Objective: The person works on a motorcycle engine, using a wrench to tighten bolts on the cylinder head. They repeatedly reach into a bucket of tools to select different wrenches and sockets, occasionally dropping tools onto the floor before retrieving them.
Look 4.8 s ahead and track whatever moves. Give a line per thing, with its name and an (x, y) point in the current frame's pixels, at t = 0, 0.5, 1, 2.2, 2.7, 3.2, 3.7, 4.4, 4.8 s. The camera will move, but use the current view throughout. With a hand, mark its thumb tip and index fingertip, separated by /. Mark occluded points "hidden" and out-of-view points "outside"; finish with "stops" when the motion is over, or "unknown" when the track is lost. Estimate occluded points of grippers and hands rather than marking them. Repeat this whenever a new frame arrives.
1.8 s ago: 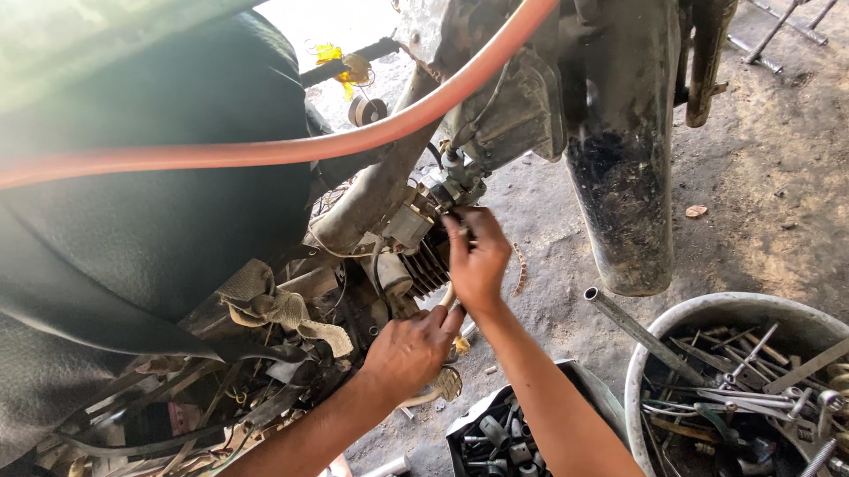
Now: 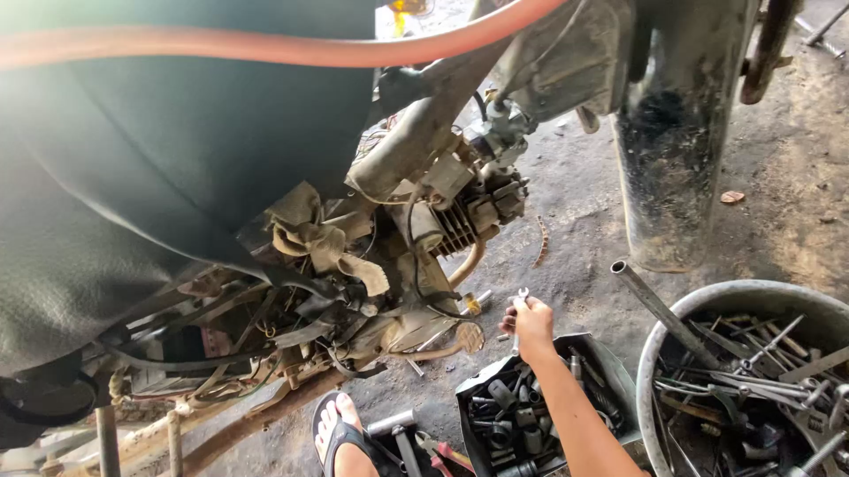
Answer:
small silver combination wrench: (519, 315) hidden hidden (546, 313) (551, 270) (555, 229) (548, 224) stops
right hand: (517, 300)/(511, 303) (487, 304)/(487, 282) unknown

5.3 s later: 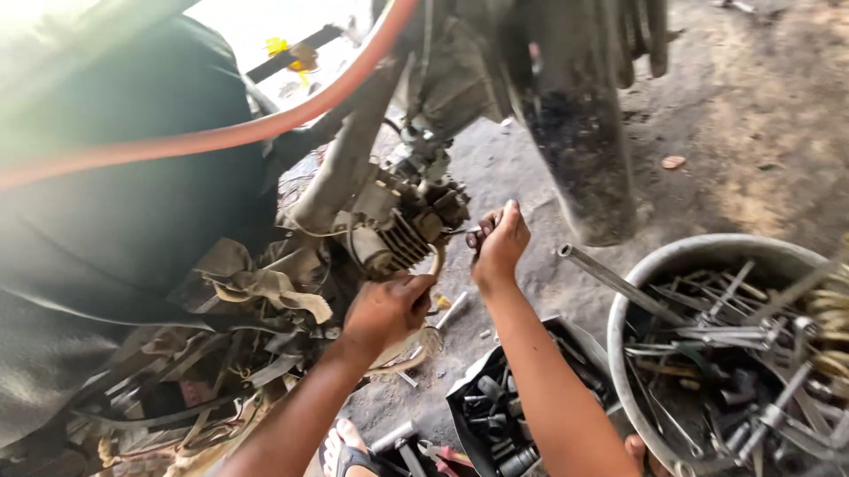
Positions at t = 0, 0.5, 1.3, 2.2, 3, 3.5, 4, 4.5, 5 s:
small silver combination wrench: (472, 231) (490, 262) (462, 237) (455, 243) (447, 245) (450, 244) (444, 251) (437, 258) (434, 257)
right hand: (513, 201)/(499, 226) (489, 257)/(485, 256) (456, 239)/(457, 238) (455, 240)/(470, 250) (440, 240)/(462, 260) (448, 240)/(465, 256) (440, 255)/(436, 262) (443, 246)/(435, 247) (442, 244)/(442, 247)

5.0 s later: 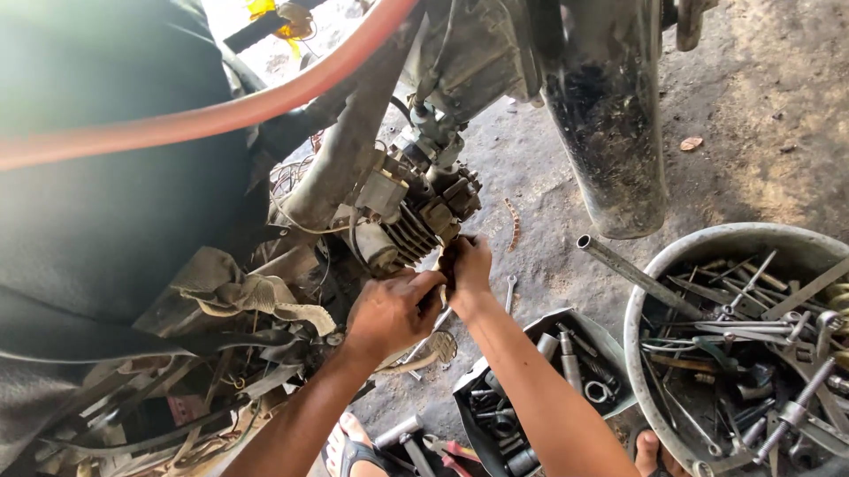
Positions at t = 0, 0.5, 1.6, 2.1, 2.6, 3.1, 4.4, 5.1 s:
small silver combination wrench: (448, 254) (449, 255) hidden (464, 313) stops
thin T-handle socket wrench: (751, 281) (751, 281) (751, 281) (735, 289) (741, 279) outside (453, 268) (448, 283)
left hand: (441, 301)/(440, 282) (442, 302)/(441, 284) (449, 297)/(457, 279) (519, 448)/(523, 448) (510, 464)/(505, 461) (661, 381)/(684, 331) (492, 350)/(488, 338) (462, 345)/(477, 350)
right hand: (455, 240)/(456, 244) (454, 243)/(455, 238) (472, 298)/(476, 293) (711, 286)/(718, 286) (728, 264)/(716, 273) (710, 372)/(717, 359) (479, 241)/(477, 250) (438, 266)/(444, 274)

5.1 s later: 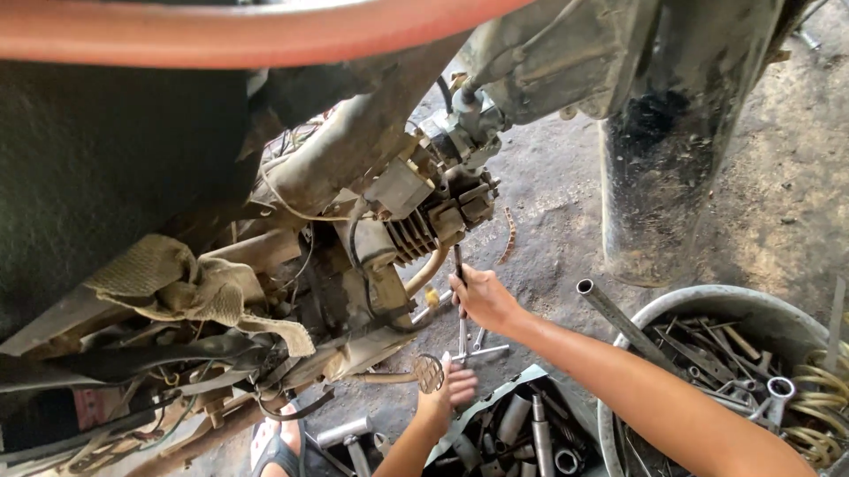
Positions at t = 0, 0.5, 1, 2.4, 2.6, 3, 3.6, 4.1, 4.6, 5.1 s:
left hand: (447, 362)/(461, 369) (459, 361)/(461, 357) (460, 366)/(462, 356) (450, 360)/(465, 361) (452, 364)/(443, 347) (457, 360)/(454, 354) stops
right hand: (449, 280)/(453, 289) (448, 279)/(456, 290) (450, 279)/(457, 288) (485, 344)/(484, 335) (487, 345)/(487, 335) (483, 351)/(486, 337) (476, 353)/(485, 338) stops

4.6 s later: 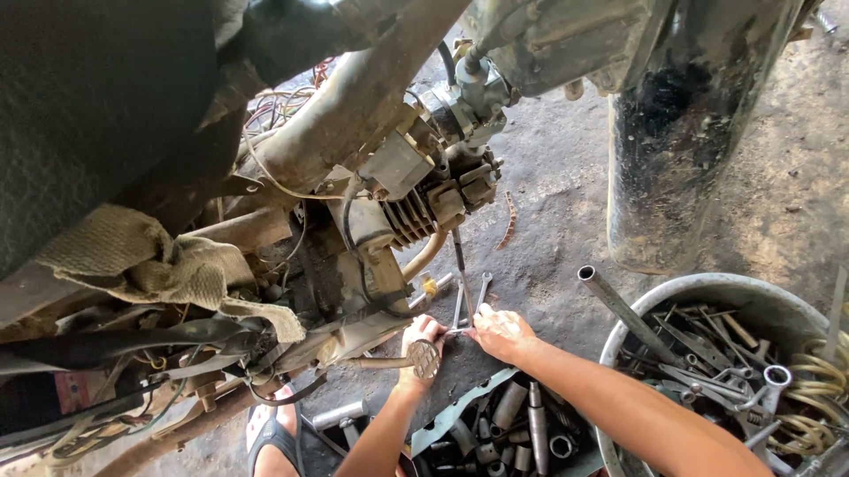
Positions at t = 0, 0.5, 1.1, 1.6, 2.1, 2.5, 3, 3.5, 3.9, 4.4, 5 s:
left hand: (450, 334)/(443, 331) (453, 336)/(449, 331) (458, 364)/(451, 353) (467, 368)/(459, 363) (468, 371)/(457, 347) (480, 379)/(464, 374) (474, 365)/(462, 361) (469, 353)/(461, 350) (464, 336)/(465, 333) stops
right hand: (467, 333)/(479, 324) (468, 332)/(481, 324) (475, 343)/(474, 330) (478, 345)/(473, 334) (476, 346)/(472, 333) (477, 352)/(471, 339) (472, 345)/(483, 338) (469, 328)/(481, 325) stops

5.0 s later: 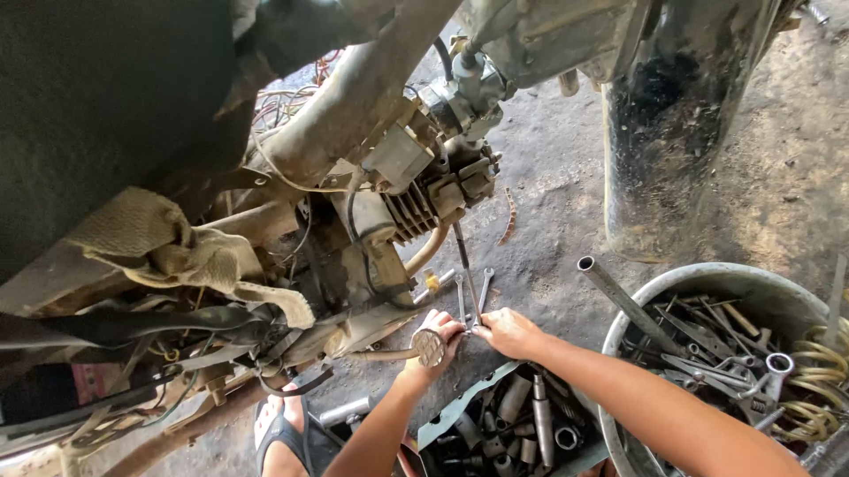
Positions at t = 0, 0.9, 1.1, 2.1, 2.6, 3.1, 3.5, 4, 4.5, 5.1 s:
small silver combination wrench: (460, 297) (469, 324) (471, 305) (484, 212) (474, 216) (477, 215) (479, 218) (481, 217) (502, 227) (488, 252)
thin T-handle socket wrench: (468, 277) (542, 334) stops
left hand: (464, 337)/(462, 330) (485, 334)/(474, 341) (532, 367)/(522, 358) (452, 382)/(431, 343) (449, 369)/(420, 336) (448, 365)/(417, 333) (443, 361)/(407, 332) (443, 361)/(399, 333) (438, 361)/(406, 329) (438, 362)/(413, 326)
right hand: (475, 330)/(481, 327) (486, 318)/(471, 307) (496, 295)/(494, 290) (496, 190)/(489, 196) (476, 189)/(474, 190) (481, 182)/(475, 184) (476, 181)/(476, 184) (488, 182)/(484, 184) (528, 216)/(526, 212) (498, 253)/(489, 241)

